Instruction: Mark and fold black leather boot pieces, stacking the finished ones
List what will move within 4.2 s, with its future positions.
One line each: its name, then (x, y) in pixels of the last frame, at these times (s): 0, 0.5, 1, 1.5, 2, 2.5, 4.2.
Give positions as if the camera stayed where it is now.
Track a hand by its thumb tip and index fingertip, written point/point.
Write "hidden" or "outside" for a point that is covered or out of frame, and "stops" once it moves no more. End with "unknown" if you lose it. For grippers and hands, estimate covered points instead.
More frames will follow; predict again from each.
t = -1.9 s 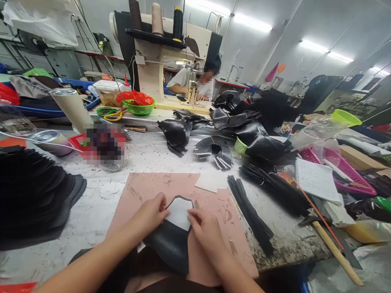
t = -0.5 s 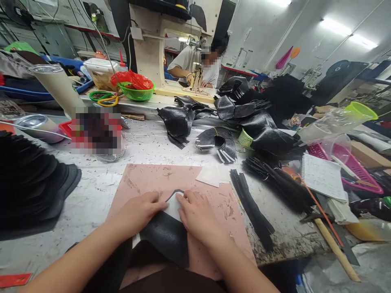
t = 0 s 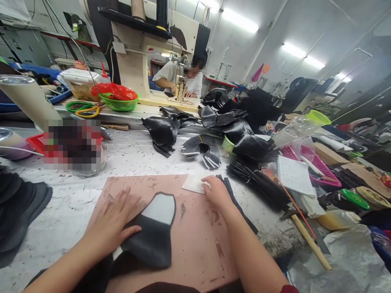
black leather boot piece: (147, 240) (138, 210) stops
small stack of white patches: (195, 183) (194, 184) (191, 185) (193, 191) (194, 190) (241, 192) (162, 217)
off-white curved patches: hidden hidden hidden hidden hidden (194, 186) (208, 184)
left hand: (135, 220)/(138, 198) (184, 199)/(184, 197) (181, 201)/(183, 200) (182, 208)/(183, 203) (181, 210)/(183, 204) (186, 207)/(185, 201) (153, 207)/(152, 205)
right hand: (205, 183)/(199, 180) (202, 174)/(199, 174) (195, 177)/(187, 173) (193, 180)/(189, 185) (200, 186)/(196, 191) (249, 180)/(251, 177) (224, 177)/(222, 178)

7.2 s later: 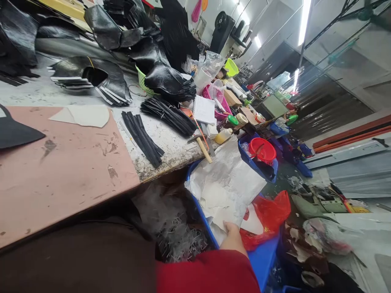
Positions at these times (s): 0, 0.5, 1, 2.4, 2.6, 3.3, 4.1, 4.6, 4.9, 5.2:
black leather boot piece: (13, 133) (13, 133) hidden outside outside outside outside outside outside outside
white reinforcement patch: (2, 112) (2, 112) (2, 112) (2, 112) (2, 112) (2, 112) (2, 112) outside outside outside
white reinforcement patch: hidden (222, 232) (138, 188) outside outside outside outside outside outside outside
small bundle of black strips: (143, 139) (143, 139) (143, 139) (143, 139) (143, 139) (143, 139) (143, 139) (143, 139) (139, 146) (140, 138)

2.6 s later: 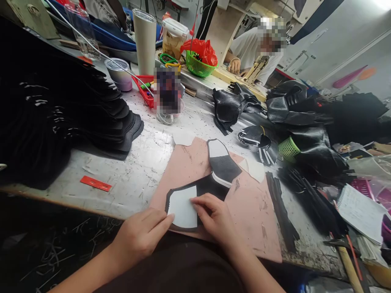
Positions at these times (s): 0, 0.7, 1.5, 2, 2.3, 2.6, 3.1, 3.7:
black leather boot piece: (212, 185) (212, 185) (212, 185) (214, 170) (215, 162) stops
white reinforcement patch: (218, 149) (218, 149) (218, 149) (220, 141) (222, 136) stops
white reinforcement patch: (183, 207) (184, 205) (179, 204) (180, 185) (180, 173) (180, 173) hidden hidden
small bundle of black strips: (282, 212) (282, 212) (282, 212) (282, 212) (286, 202) (287, 194) (292, 198) (306, 207)
left hand: (162, 220)/(175, 216) (165, 214)/(174, 215) (168, 238)/(175, 216) unknown
right hand: (197, 205)/(190, 204) (195, 200)/(188, 199) (185, 212)/(185, 191) (280, 194)/(274, 191) (286, 200)/(285, 194) (294, 202)/(291, 198) (294, 201)/(297, 202) (308, 203)/(312, 207)

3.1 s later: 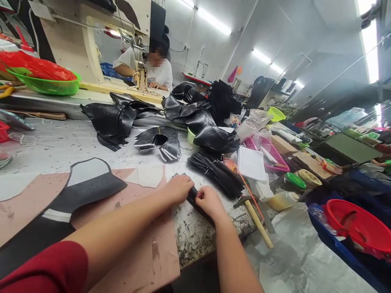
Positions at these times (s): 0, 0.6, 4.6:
black leather boot piece: (54, 221) (54, 221) (30, 210)
small bundle of black strips: (194, 198) (199, 205) (171, 238)
left hand: (186, 190)/(191, 189) (184, 196)/(187, 199) unknown
right hand: (198, 199)/(198, 200) (203, 198)/(205, 200) (15, 260)/(25, 262)

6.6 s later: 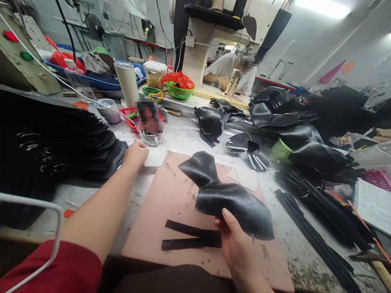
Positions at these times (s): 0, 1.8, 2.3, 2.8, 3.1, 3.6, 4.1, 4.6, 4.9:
black leather boot piece: (221, 194) (208, 200) (209, 205) (208, 203) (205, 201) (205, 199) (206, 198) (201, 196) (200, 196)
small stack of white patches: (154, 156) (160, 162) stops
black strip: (199, 232) (184, 229) (184, 230) (189, 232) (194, 230) (198, 230) (207, 232) (207, 231) (208, 229)
black strip: (194, 243) (194, 243) (194, 243) (194, 243) (194, 243) (194, 243) (194, 243) (210, 239) (211, 237)
left hand: (147, 150)/(147, 147) (160, 253)/(171, 252) (166, 255)/(175, 251) (172, 253)/(174, 252) (183, 252)/(185, 235) (195, 253)/(190, 230) (195, 249)/(198, 231) (191, 237)/(202, 232) (191, 237)/(203, 232)
right hand: (223, 209)/(222, 214) (198, 227)/(197, 232) (193, 229)/(191, 226) (196, 230)/(197, 221) (204, 229)/(208, 211) (204, 230)/(204, 231) (218, 232)/(216, 216) (220, 222)/(216, 211) (219, 221)/(215, 208)

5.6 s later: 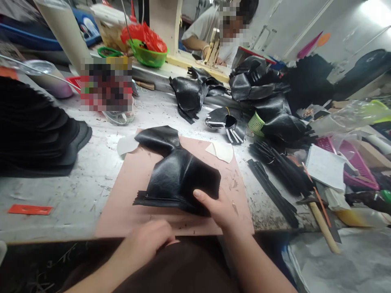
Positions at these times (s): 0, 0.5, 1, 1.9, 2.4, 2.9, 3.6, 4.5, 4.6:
black leather boot piece: (177, 169) (170, 175) (170, 173) (170, 175) (173, 173) (172, 173) (170, 172) stops
black strip: (174, 200) (151, 199) (151, 199) (155, 199) (158, 198) (157, 195) (154, 194) stops
black strip: (171, 206) (148, 209) (147, 208) (154, 206) (158, 205) (158, 203) stops
left hand: (176, 231)/(176, 242) (169, 198)/(170, 195) (172, 200)/(169, 222) (186, 206)/(178, 200) (185, 203)/(182, 213) (191, 210)/(183, 211) (186, 208)/(175, 219) (184, 205)/(180, 199) (184, 205)/(180, 200)
right hand: (195, 190)/(193, 177) (179, 202)/(177, 190) (186, 201)/(180, 198) (188, 201)/(184, 198) (192, 204)/(189, 202) (189, 201)/(187, 205) (194, 203)/(194, 208) (199, 203)/(198, 196) (201, 198)/(199, 192)

